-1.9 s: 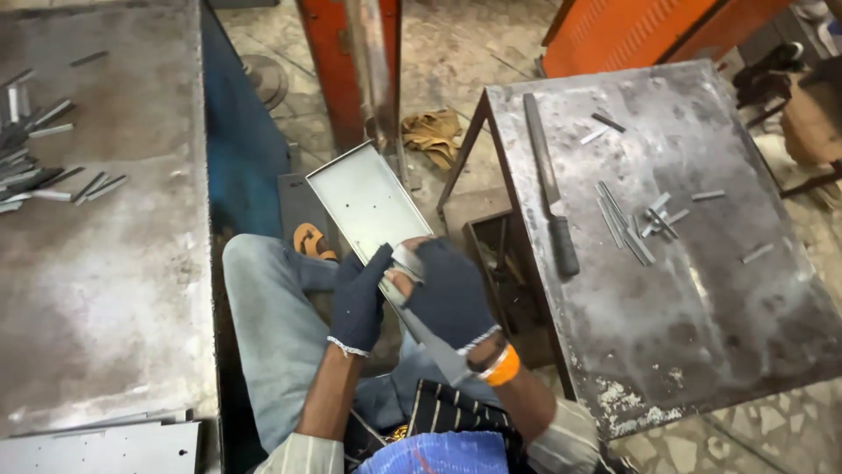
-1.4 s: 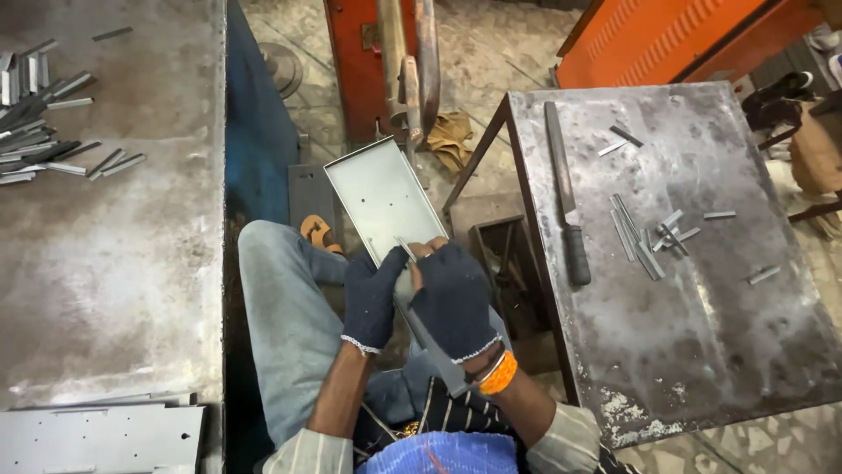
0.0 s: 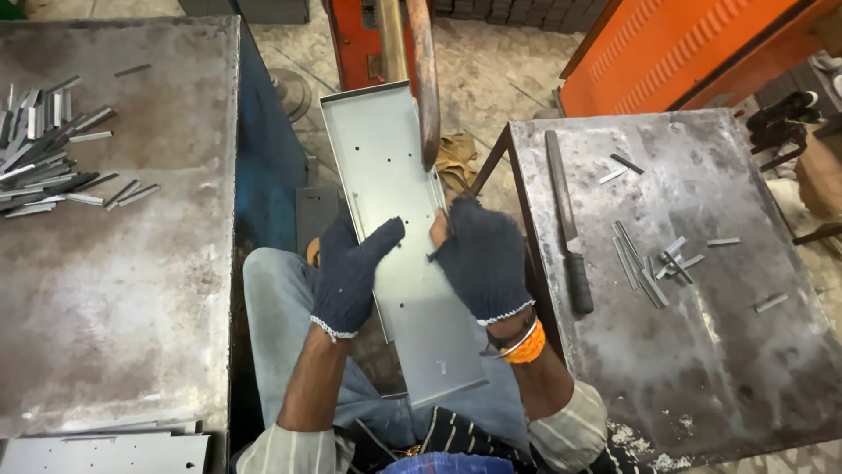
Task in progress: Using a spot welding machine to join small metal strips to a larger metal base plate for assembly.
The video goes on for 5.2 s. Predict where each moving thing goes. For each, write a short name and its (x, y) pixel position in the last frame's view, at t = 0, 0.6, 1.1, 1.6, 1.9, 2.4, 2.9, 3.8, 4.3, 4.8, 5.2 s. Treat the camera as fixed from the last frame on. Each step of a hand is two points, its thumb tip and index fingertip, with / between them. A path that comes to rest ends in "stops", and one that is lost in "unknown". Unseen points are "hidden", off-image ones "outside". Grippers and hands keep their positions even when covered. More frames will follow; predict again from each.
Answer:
grey metal base plate: (404, 246) (399, 260) (388, 192) (392, 200) (392, 224) (284, 291) outside outside hidden hidden hidden
long file with black handle: (567, 224) (567, 224) (567, 224) (567, 224) (567, 224) (567, 224) (567, 224) (567, 224) (569, 212) (548, 247) (460, 227)
small flat metal spacer: hidden hidden hidden hidden hidden hidden (258, 391) (379, 294) hidden hidden hidden
left hand: (397, 227)/(394, 215) (397, 240)/(395, 224) (381, 164)/(382, 148) (391, 172)/(390, 153) (388, 203)/(388, 180) (295, 274)/(285, 258) outside (332, 276)/(325, 264) (500, 264)/(500, 251) (381, 221)/(379, 212) (402, 120)/(407, 111)
right hand: (437, 218)/(448, 219) (436, 228)/(451, 236) (439, 217)/(451, 216) (436, 226)/(445, 225) (444, 257)/(452, 254) (343, 263)/(363, 271) (272, 405)/(290, 386) (393, 308)/(388, 298) (569, 248)/(587, 257) (531, 256)/(533, 262) (459, 284)/(443, 269)

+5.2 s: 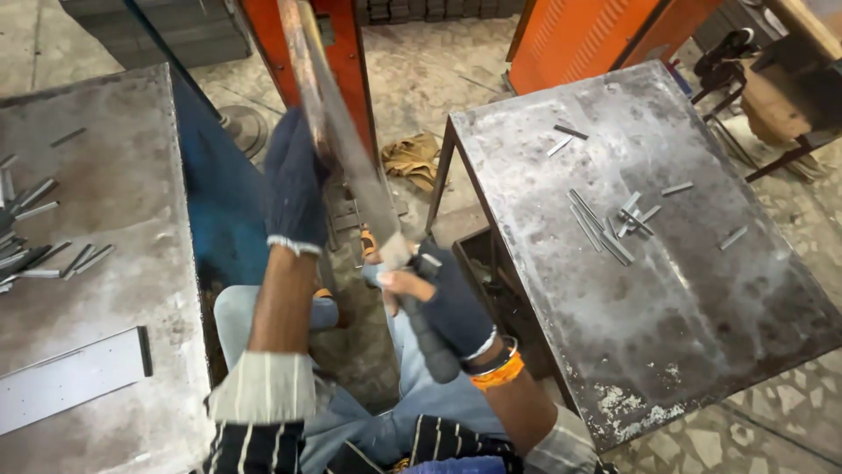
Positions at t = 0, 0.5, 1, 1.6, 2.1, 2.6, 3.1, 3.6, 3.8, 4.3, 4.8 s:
long file with black handle: (379, 217) (373, 257) (380, 228) (380, 245) (374, 206) (520, 230) (512, 203) stops
small silver metal strip: (733, 238) (733, 238) (733, 238) (733, 238) (733, 238) (733, 238) (733, 238) (733, 238) (733, 238) (701, 197) hidden
small silver metal strip: (678, 188) (678, 188) (678, 188) (678, 188) (678, 188) (678, 188) (678, 188) (678, 188) (678, 188) (678, 188) (614, 163)
bunch of small metal strips: (613, 224) (613, 224) (613, 224) (613, 224) (613, 224) (613, 224) (613, 224) (584, 200) (570, 197) stops
left hand: (307, 122)/(316, 112) (339, 120)/(366, 121) (338, 99)/(366, 99) (340, 114)/(367, 111) (299, 83)/(320, 74) (343, 223)/(347, 209) (392, 240)/(397, 229) (397, 259)/(403, 252) (402, 260)/(408, 255) (535, 228)/(543, 206) (531, 229)/(550, 204)
right hand: (389, 274)/(374, 262) (380, 306)/(370, 310) (383, 297)/(372, 305) (395, 306)/(385, 306) (382, 252)/(379, 266) (519, 266)/(534, 266) (562, 250)/(577, 234) (574, 212)/(588, 193) (571, 209)/(582, 191) (652, 207)/(665, 194) (576, 192)/(574, 178)

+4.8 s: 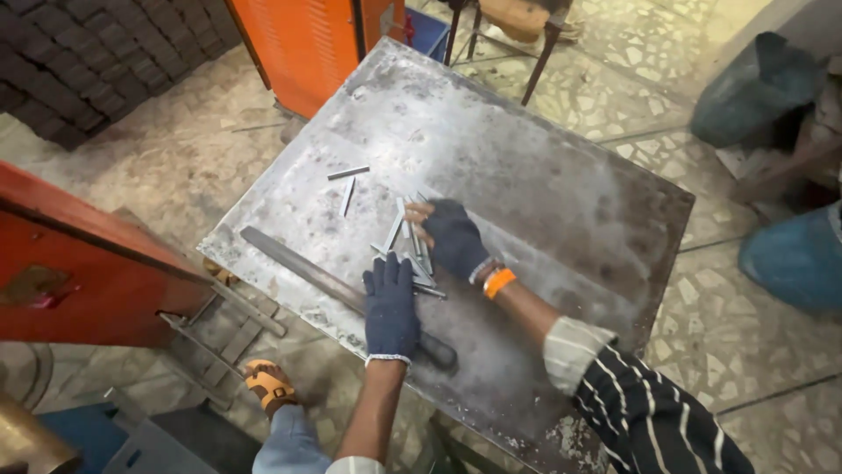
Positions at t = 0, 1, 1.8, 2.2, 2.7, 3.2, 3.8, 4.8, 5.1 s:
bunch of small metal strips: (410, 248) (399, 273) (428, 252) stops
left hand: (404, 298)/(404, 259) (407, 315)/(383, 282) outside outside outside outside outside outside outside
right hand: (418, 229)/(407, 216) (396, 225)/(417, 223) outside outside outside outside outside outside outside

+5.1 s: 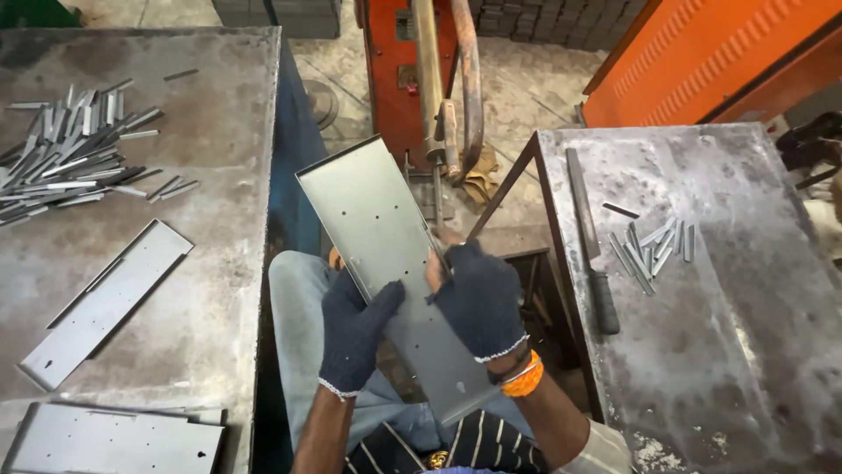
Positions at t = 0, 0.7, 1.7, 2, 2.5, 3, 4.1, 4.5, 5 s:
grey metal base plate: (397, 273) (448, 262) (445, 241) (430, 194) (434, 206) (426, 224) outside hidden hidden
grey metal base plate: (107, 304) (107, 304) (107, 304) (107, 304) (107, 304) (107, 304) (107, 304) (116, 311) (239, 308)
small flat metal spacer: hidden hidden hidden hidden hidden hidden (296, 376) (319, 359) (318, 343)
left hand: (395, 288)/(388, 267) (455, 249)/(444, 231) (445, 215)/(438, 192) (423, 167)/(421, 146) (429, 178)/(428, 157) (418, 201)/(415, 184) outside (194, 310)/(151, 309) (274, 295)/(210, 280)
right hand: (429, 259)/(441, 234) (486, 229)/(501, 237) (485, 212)/(500, 223) (473, 219)/(483, 212) (470, 251)/(486, 232) (460, 226)/(483, 243) (305, 388)/(329, 380) (327, 373)/(350, 366) (324, 357)/(350, 355)

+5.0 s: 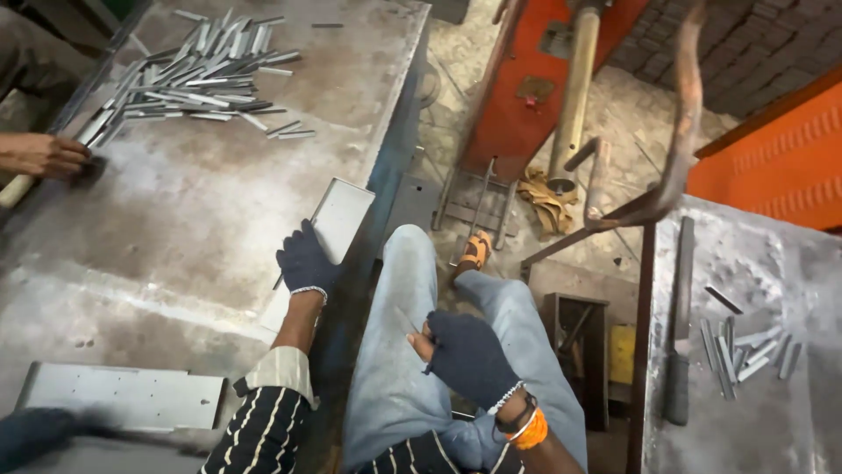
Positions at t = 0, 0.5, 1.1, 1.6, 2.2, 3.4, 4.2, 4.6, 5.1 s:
grey metal base plate: (316, 253) (359, 241) (561, 339) (564, 343) (573, 337) (598, 314) (614, 293) (610, 278) (627, 231)
small flat metal spacer: (407, 323) (506, 296) hidden hidden (600, 324) hidden hidden hidden hidden
left hand: (353, 253)/(303, 219) (363, 213)/(358, 203) (557, 299)/(556, 291) (550, 299)/(548, 295) (548, 320)/(547, 310) (575, 290)/(565, 269) (585, 257)/(582, 241) (581, 233)/(579, 214) (595, 190)/(595, 169)
right hand: (409, 338)/(432, 345) (518, 311)/(513, 302) (710, 345)/(728, 359) (724, 365)/(731, 373) (601, 334)/(609, 326) (618, 305)/(630, 314) (620, 271)/(636, 278) (627, 270)/(641, 280) (628, 268)/(642, 267)

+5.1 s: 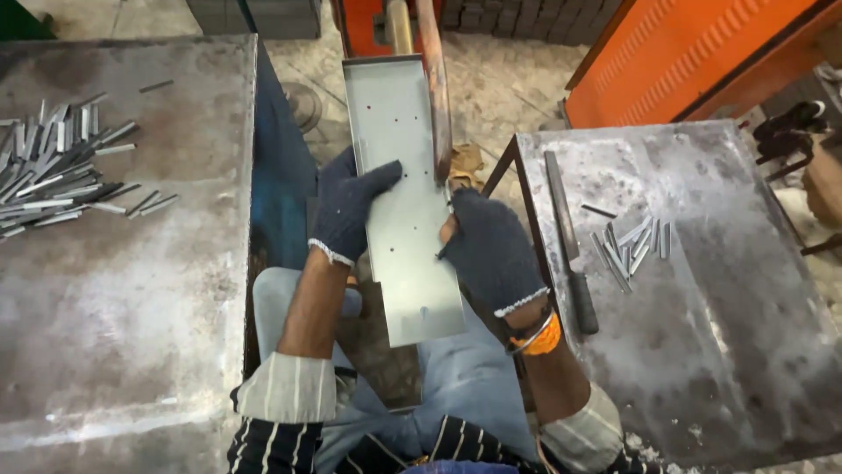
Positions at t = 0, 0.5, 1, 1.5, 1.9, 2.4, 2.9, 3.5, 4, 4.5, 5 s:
grey metal base plate: (405, 204) (409, 245) (378, 271) outside outside outside outside hidden hidden hidden hidden
grey metal base plate: hidden hidden hidden (77, 328) (77, 328) (127, 322) (207, 346) (259, 317) (481, 308) (505, 302) (486, 313)
small flat metal spacer: hidden hidden hidden (285, 410) (277, 401) (313, 380) (305, 358) (381, 314) (416, 311) (451, 308) (487, 305)
left hand: (396, 173)/(395, 154) (401, 210)/(396, 187) (371, 255)/(367, 232) (151, 465)/(143, 463) outside (252, 299)/(227, 288) (260, 318)/(190, 305) (243, 281)/(245, 270) (451, 284)/(449, 273) (470, 282)/(467, 268) (450, 295)/(451, 284)
right hand: (447, 231)/(458, 226) (445, 272)/(451, 246) (410, 256)/(432, 263) (294, 423)/(314, 411) (289, 414)/(309, 399) (316, 393)/(338, 383) (316, 373)/(338, 371) (393, 322)/(389, 316) (589, 268)/(603, 265) (597, 261)/(607, 258) (482, 314)/(496, 301)

